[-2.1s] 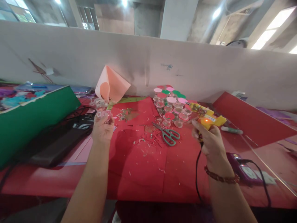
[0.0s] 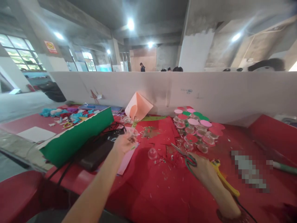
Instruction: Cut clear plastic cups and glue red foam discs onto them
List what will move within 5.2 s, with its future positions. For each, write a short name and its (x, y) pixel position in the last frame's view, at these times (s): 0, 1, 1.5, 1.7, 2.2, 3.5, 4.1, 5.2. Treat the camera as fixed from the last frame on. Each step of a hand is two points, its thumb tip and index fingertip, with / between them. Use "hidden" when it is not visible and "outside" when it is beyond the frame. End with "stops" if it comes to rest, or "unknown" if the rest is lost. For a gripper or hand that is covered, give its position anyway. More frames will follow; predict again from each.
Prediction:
green-handled scissors: (186, 156) (190, 147) (178, 149) (178, 149) (178, 150) (176, 153) (177, 151) (180, 151)
small clear plastic cup: (131, 133) (175, 146) (165, 138) (164, 137) (163, 137) (163, 136) (166, 137) (167, 138)
left hand: (132, 133)/(131, 129) (172, 144)/(175, 142) (168, 141)/(165, 134) (166, 140)/(164, 134) (163, 138)/(162, 132) (167, 141)/(162, 133) (170, 143)/(165, 133) (170, 144)/(166, 134)
right hand: (191, 161)/(188, 154) (188, 148)/(185, 143) (183, 155)/(181, 144) (184, 155)/(181, 144) (183, 157)/(179, 145) (176, 158)/(177, 149) (176, 156)/(179, 147) (183, 157)/(179, 147)

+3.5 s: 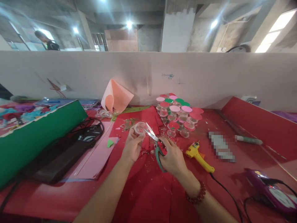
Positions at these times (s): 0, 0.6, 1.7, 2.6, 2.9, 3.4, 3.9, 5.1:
green-handled scissors: (157, 144) (158, 142) (162, 141) (160, 142) (159, 142) (160, 143) (164, 147) (159, 142)
left hand: (145, 133)/(140, 126) (149, 135)/(143, 125) (150, 136)/(145, 126) (150, 137)/(146, 127) stops
right hand: (156, 150)/(158, 140) (157, 148)/(160, 137) (164, 147)/(160, 137) (159, 148)/(162, 136) (160, 148)/(160, 140) (161, 149)/(158, 143) (159, 144)/(161, 153) (159, 148)/(160, 138)

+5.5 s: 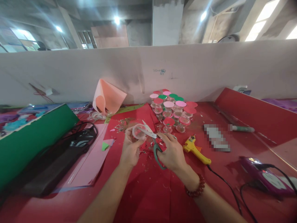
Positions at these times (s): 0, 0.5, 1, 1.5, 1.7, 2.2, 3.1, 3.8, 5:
left hand: (146, 137)/(137, 128) (146, 136)/(136, 128) (145, 136)/(138, 127) (140, 133)/(136, 125) (139, 132)/(136, 126) (140, 133)/(133, 124) (139, 132)/(133, 125) (138, 132)/(134, 126) (135, 129)/(134, 125)
right hand: (157, 147)/(156, 135) (157, 145)/(156, 134) (160, 145)/(156, 135) (160, 145)/(155, 138) (158, 143)/(157, 140) (154, 147)/(154, 137) (158, 148)/(154, 146) (156, 147)/(154, 138) (156, 146)/(156, 140)

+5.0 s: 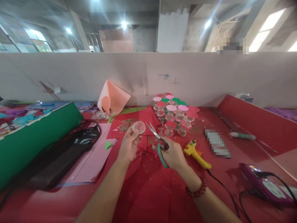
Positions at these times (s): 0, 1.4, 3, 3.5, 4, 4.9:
green-handled scissors: (160, 141) (163, 147) (167, 149) (167, 149) (167, 149) (166, 132)
small clear plastic cup: (139, 128) (155, 163) (155, 163) (155, 163) (155, 163) (138, 129)
left hand: (139, 130)/(138, 126) (84, 130)/(81, 132) unknown
right hand: (158, 147)/(158, 141) (161, 153)/(158, 150) unknown

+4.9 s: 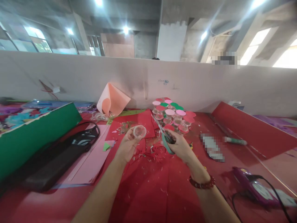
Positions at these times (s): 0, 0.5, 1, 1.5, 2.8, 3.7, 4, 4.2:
green-handled scissors: (165, 136) (158, 145) (157, 145) (158, 145) (158, 146) (158, 145) (156, 148) (155, 149)
left hand: (143, 137)/(140, 129) (145, 139)/(141, 129) (145, 139)/(140, 129) (145, 139)/(141, 130) (141, 136)/(137, 128) (138, 134)/(136, 127) (138, 135)/(134, 126) (141, 137)/(135, 128)
right hand: (165, 144)/(162, 136) (161, 149)/(159, 139) (161, 149)/(159, 138) (163, 150)/(158, 138) (163, 151)/(158, 140) (161, 150)/(157, 142) (156, 152)/(157, 141) (154, 153)/(154, 143)

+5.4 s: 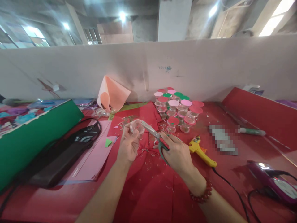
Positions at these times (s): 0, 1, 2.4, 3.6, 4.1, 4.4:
right hand: (165, 144)/(159, 134) (162, 144)/(159, 133) (159, 145)/(157, 135) (159, 146)/(157, 136) (155, 149)/(157, 149) (155, 149)/(156, 150)

